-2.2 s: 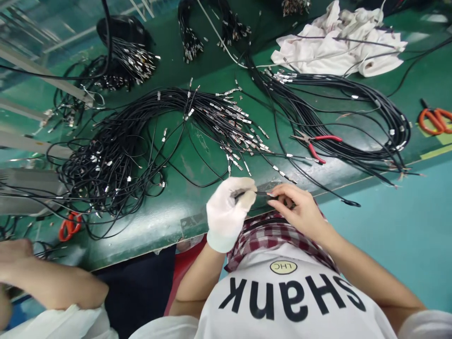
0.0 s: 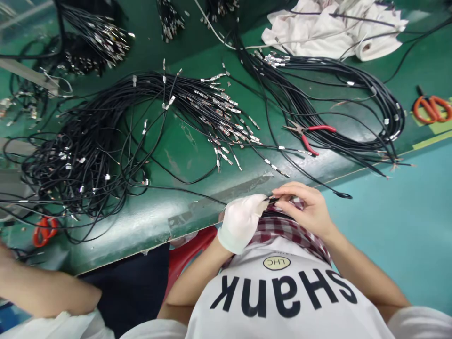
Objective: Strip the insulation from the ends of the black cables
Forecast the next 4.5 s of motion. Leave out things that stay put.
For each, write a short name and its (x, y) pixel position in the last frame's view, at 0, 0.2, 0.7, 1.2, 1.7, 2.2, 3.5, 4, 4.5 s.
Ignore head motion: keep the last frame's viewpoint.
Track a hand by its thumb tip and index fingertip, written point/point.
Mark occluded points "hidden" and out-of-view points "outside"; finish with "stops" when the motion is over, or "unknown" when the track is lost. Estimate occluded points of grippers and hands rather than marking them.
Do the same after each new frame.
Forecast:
red-handled pliers: (307, 134) (307, 134) (306, 133) (324, 125) (300, 203) (295, 212) (306, 258) (309, 256) (317, 234)
black cable with metal terminal: (270, 200) (269, 199) (224, 202) (224, 206) (224, 204) (226, 208) (217, 228) (213, 225) (233, 217)
left hand: (263, 203)/(266, 198) (265, 204)/(267, 200) (264, 204)/(268, 203) (266, 207)/(274, 202) (262, 205)/(266, 209) (264, 212)/(265, 219) (259, 256)/(255, 270) (249, 252)/(247, 266) (221, 220)/(222, 220)
right hand: (279, 203)/(274, 193) (276, 202)/(271, 199) (312, 149)/(319, 124) (322, 139)/(320, 129) (300, 215)/(296, 202) (302, 216)/(298, 207) (308, 272)/(322, 276) (313, 271)/(321, 272) (316, 249)/(327, 250)

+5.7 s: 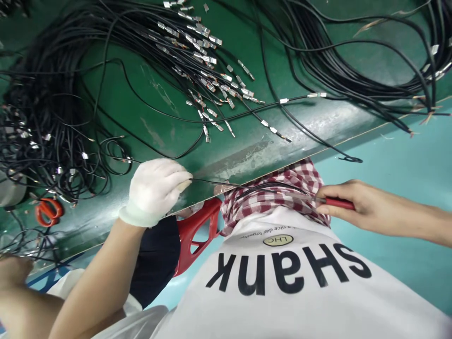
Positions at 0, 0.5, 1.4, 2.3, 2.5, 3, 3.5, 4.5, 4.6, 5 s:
red-handled pliers: hidden (318, 191) (314, 60) stops
black cable with metal terminal: (219, 183) (211, 182) (197, 177) (201, 177) (200, 175) (201, 174) (206, 174) stops
left hand: (192, 182)/(195, 181) (269, 185)/(269, 184) (251, 172)/(255, 172) (249, 170)/(251, 171) (246, 168)/(248, 167) (246, 170)/(247, 171) (249, 170)/(250, 170) (247, 173)/(249, 174) stops

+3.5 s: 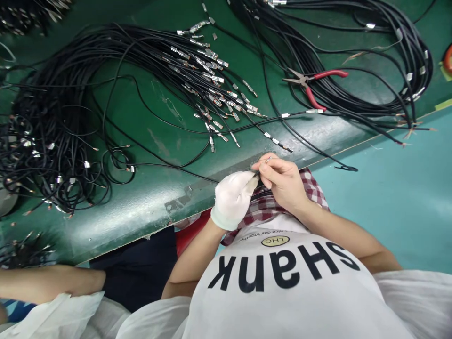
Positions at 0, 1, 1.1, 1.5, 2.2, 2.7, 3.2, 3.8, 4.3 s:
black cable with metal terminal: (216, 182) (216, 177) (216, 177) (216, 179) (257, 176) (260, 178) (178, 179) (191, 199) (181, 194)
left hand: (256, 179)/(256, 179) (254, 181)/(255, 182) (253, 182)/(254, 182) (253, 182)/(253, 181) (252, 182)/(252, 180) (243, 187)/(245, 184) (220, 195)/(217, 197) (198, 147)/(199, 133) (134, 178)/(145, 173)
right hand: (258, 167)/(265, 185) (270, 162)/(262, 171) (271, 162)/(264, 171) (273, 162)/(268, 172) (282, 158)/(279, 170) (305, 162)/(304, 148) (266, 216)/(259, 211) (274, 204)/(264, 200) (237, 216)/(225, 192)

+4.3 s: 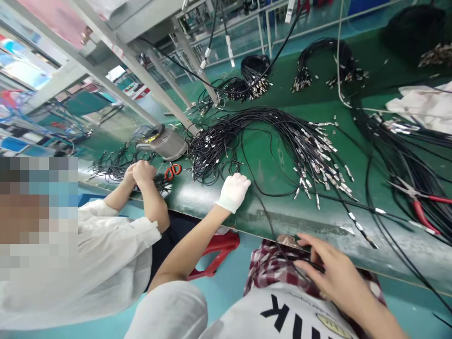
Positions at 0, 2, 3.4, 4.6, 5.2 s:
black cable with metal terminal: (267, 215) (395, 278) (307, 228) hidden hidden
left hand: (247, 187)/(251, 187) (278, 109)/(274, 105) (231, 145)/(230, 142) (314, 272)/(296, 255) (280, 141)/(278, 139)
right hand: (303, 265)/(301, 237) (404, 270)/(398, 266) (317, 213)/(314, 205) (307, 253)/(293, 223) (320, 237)/(310, 248)

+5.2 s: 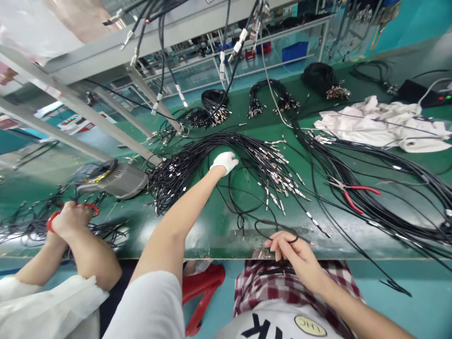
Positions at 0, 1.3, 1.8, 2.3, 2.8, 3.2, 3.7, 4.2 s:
black cable with metal terminal: (237, 205) (241, 225) (246, 199) (277, 214) (276, 218) (277, 224) (279, 230) (266, 228)
right hand: (280, 240)/(275, 254) (290, 263)/(285, 272) (299, 276)/(289, 280) (301, 244)/(288, 231) (324, 244)/(307, 237) (323, 290)/(311, 271) (315, 279)/(319, 273) (299, 282)/(295, 283)

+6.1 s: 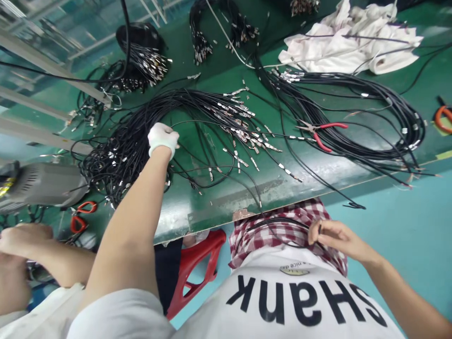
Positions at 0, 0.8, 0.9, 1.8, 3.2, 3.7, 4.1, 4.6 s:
red-handled pliers: (319, 131) (319, 131) (319, 131) (319, 131) (337, 123) (302, 226) (301, 224) (301, 223)
black cable with metal terminal: (212, 129) (237, 179) (240, 179) (236, 191) (230, 195) (233, 198) stops
left hand: (187, 131)/(182, 127) (282, 190)/(284, 186) (282, 198)/(284, 194) (279, 215)/(284, 209) (278, 217)/(280, 218) (273, 218)/(276, 223) stops
right hand: (320, 240)/(317, 245) (285, 220)/(284, 215) (287, 218)/(287, 212) (288, 214)/(288, 215) (335, 133)/(334, 117) (308, 237)/(300, 226) (306, 233)/(297, 223) (307, 229)/(300, 220)

